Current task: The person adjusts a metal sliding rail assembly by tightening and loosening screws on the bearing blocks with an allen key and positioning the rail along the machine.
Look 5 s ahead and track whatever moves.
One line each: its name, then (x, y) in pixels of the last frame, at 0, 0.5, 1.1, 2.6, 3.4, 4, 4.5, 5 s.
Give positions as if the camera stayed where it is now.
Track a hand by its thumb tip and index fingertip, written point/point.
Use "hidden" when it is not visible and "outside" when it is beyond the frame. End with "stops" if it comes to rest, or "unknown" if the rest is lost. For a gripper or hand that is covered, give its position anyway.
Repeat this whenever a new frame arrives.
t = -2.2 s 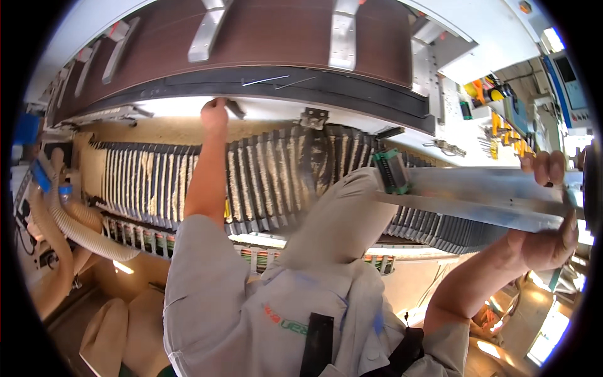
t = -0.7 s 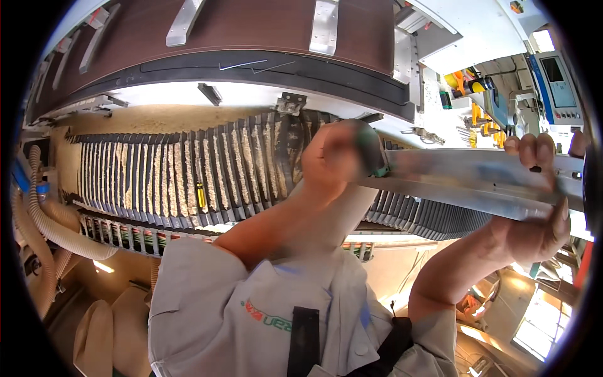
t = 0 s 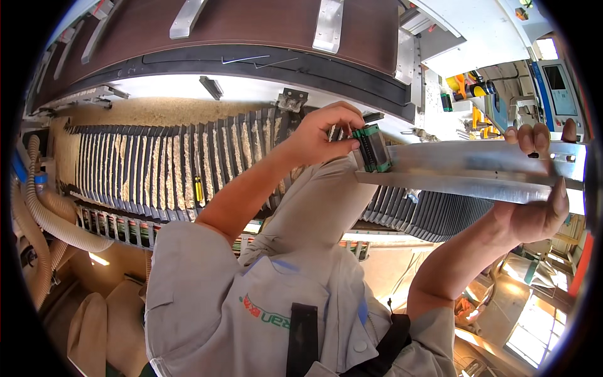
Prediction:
thin dark allen key: (277, 63) (277, 63) (283, 62) (360, 129) (357, 126) (361, 129) (361, 129) (329, 95)
left hand: (356, 142)/(362, 125) (344, 126)/(348, 115) (275, 63)/(271, 60) (344, 117)/(343, 112) (348, 116)/(344, 113) (353, 121)/(347, 118) (349, 119)/(346, 116) (311, 90)/(311, 87)
right hand: (563, 191)/(557, 116) (559, 200)/(559, 123) (562, 201)/(559, 124) (561, 209)/(564, 134) (563, 206)/(564, 133) (561, 202)/(563, 135) (561, 198)/(560, 129) (558, 205)/(559, 132)

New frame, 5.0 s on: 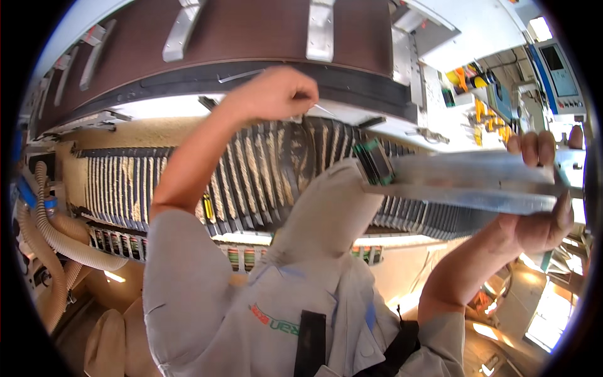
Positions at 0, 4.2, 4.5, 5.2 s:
metal rail assembly with green bearing blocks: (471, 179) hidden (461, 209) (466, 207)
thin dark allen key: (322, 109) (257, 83) stops
left hand: (306, 103)/(306, 100) (206, 125)/(205, 128) (198, 121)/(198, 126) (310, 252)/(324, 261)

